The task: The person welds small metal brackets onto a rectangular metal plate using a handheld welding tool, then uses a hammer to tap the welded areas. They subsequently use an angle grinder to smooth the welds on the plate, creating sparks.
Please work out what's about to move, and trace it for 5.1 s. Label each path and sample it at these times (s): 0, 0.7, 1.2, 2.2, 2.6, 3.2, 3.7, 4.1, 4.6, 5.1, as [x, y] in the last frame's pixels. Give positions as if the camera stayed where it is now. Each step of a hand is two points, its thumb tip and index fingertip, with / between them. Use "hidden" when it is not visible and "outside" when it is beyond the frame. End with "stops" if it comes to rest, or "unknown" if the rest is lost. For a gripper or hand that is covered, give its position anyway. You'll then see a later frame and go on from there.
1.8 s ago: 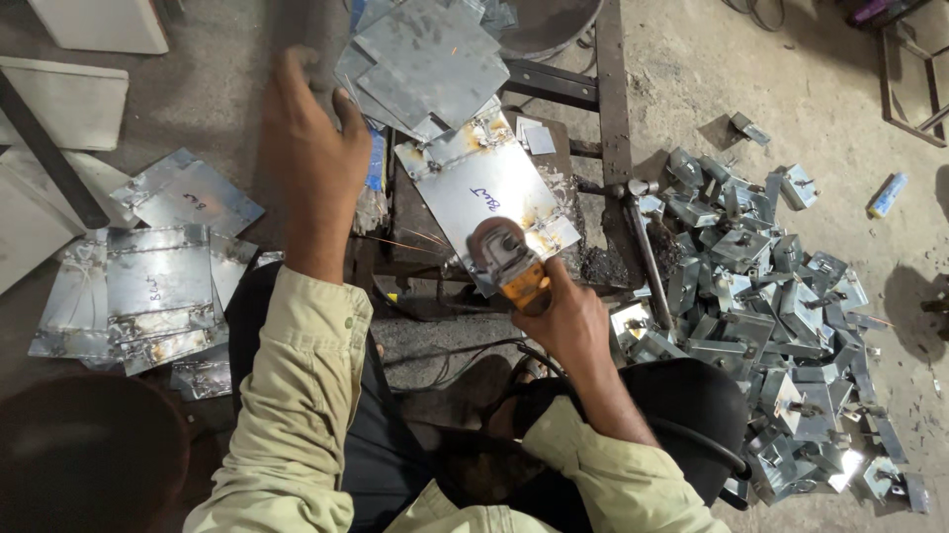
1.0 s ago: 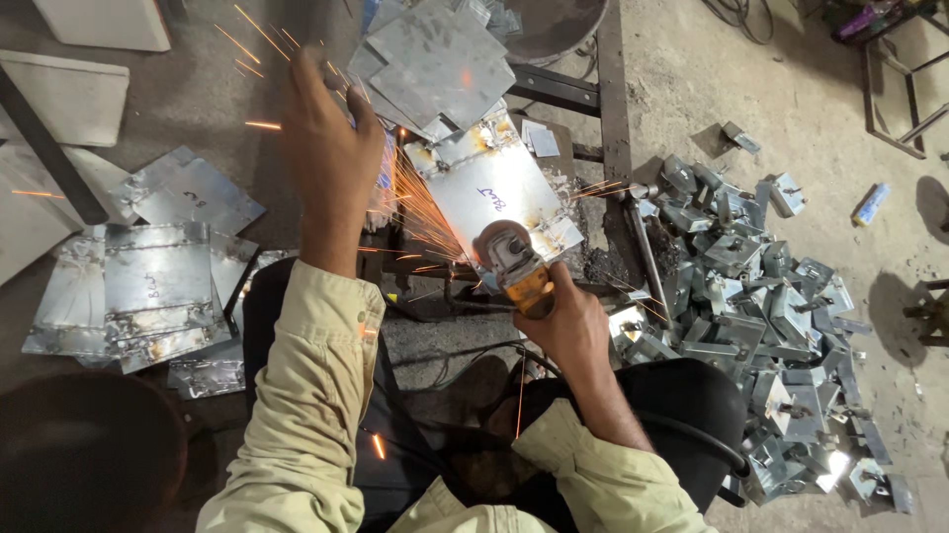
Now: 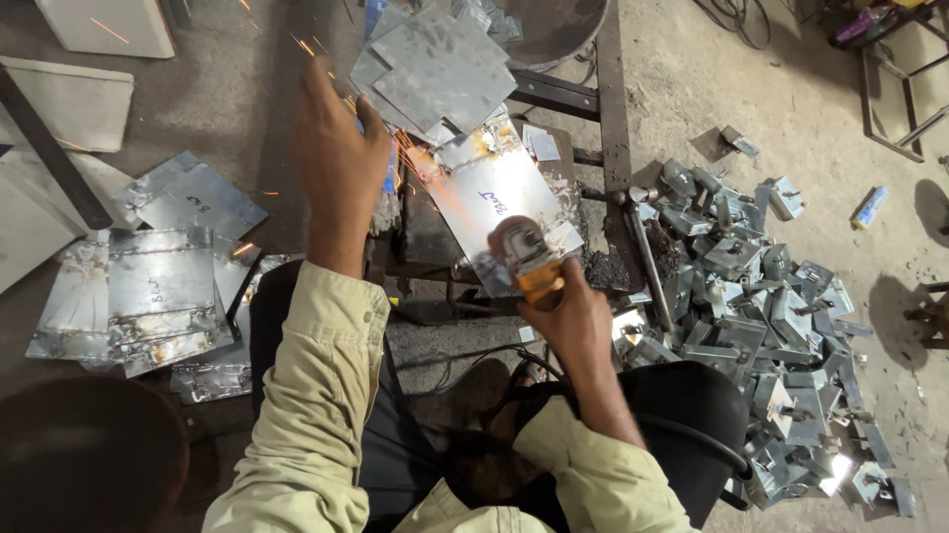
orange angle grinder: [531, 265] [547, 286] [565, 271] [650, 235] [671, 239] [675, 240] [671, 235] [615, 223] [507, 212] [502, 210]
welded metal plate with blue writing: [492, 200] [492, 200] [492, 200] [491, 189] [483, 185] [483, 179] [505, 214] [531, 228] [531, 224] [524, 219]
left hand: [363, 100]/[323, 59] [364, 100]/[326, 57] [363, 103]/[326, 63] [467, 242]/[475, 214] [446, 197]/[440, 170] [493, 274]/[505, 234] [533, 284]/[540, 270] [514, 295]/[515, 271] [483, 315]/[492, 277] [488, 316]/[490, 303]
right hand: [524, 308]/[557, 272] [537, 328]/[573, 294] [548, 310]/[584, 280] [626, 267]/[667, 252] [645, 263]/[690, 251] [650, 262]/[694, 253] [646, 262]/[688, 254] [593, 258]/[631, 232] [500, 250]/[533, 217] [488, 250]/[526, 218]

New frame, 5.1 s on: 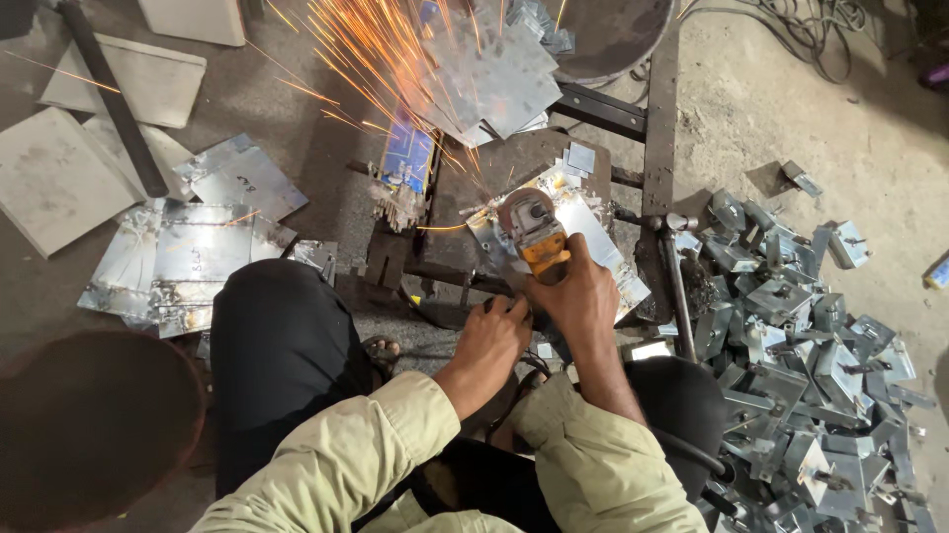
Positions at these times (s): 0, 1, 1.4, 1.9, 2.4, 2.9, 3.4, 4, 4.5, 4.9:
orange angle grinder: [538, 240] [538, 238] [529, 246] [519, 249] [518, 249] [518, 249] [530, 238] [521, 223] stops
right hand: [518, 278]/[562, 251] [515, 278]/[561, 252] [518, 286]/[555, 254] [512, 295]/[547, 254] [510, 291]/[547, 254] [510, 292]/[545, 255] [515, 277]/[555, 249] [503, 258]/[545, 233] stops

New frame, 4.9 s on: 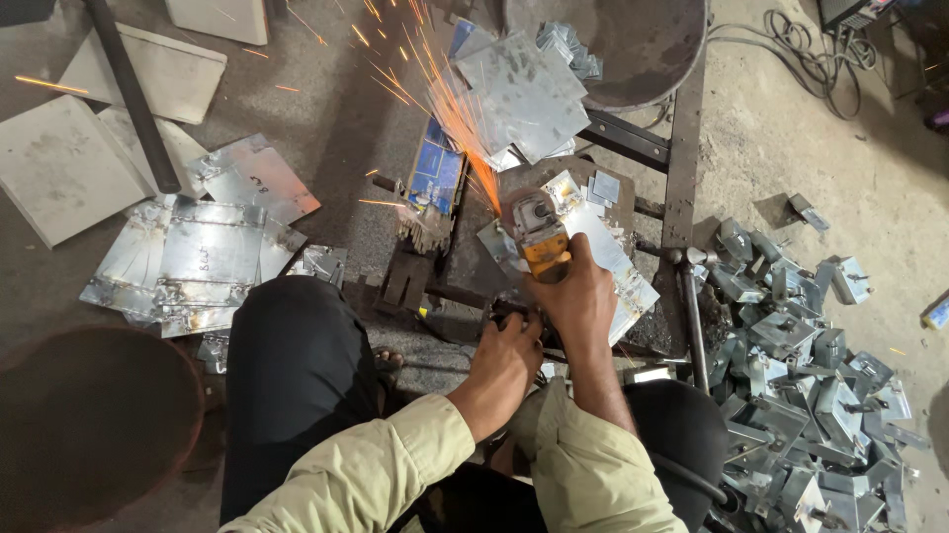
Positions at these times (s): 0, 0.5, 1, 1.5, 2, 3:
orange angle grinder: [541, 238] [539, 238] [540, 235] [549, 255] [536, 261] [532, 263]
right hand: [521, 274]/[565, 254] [518, 273]/[564, 251] [517, 273]/[562, 250] [531, 287]/[574, 268] [526, 301]/[563, 268] [525, 304]/[563, 263]

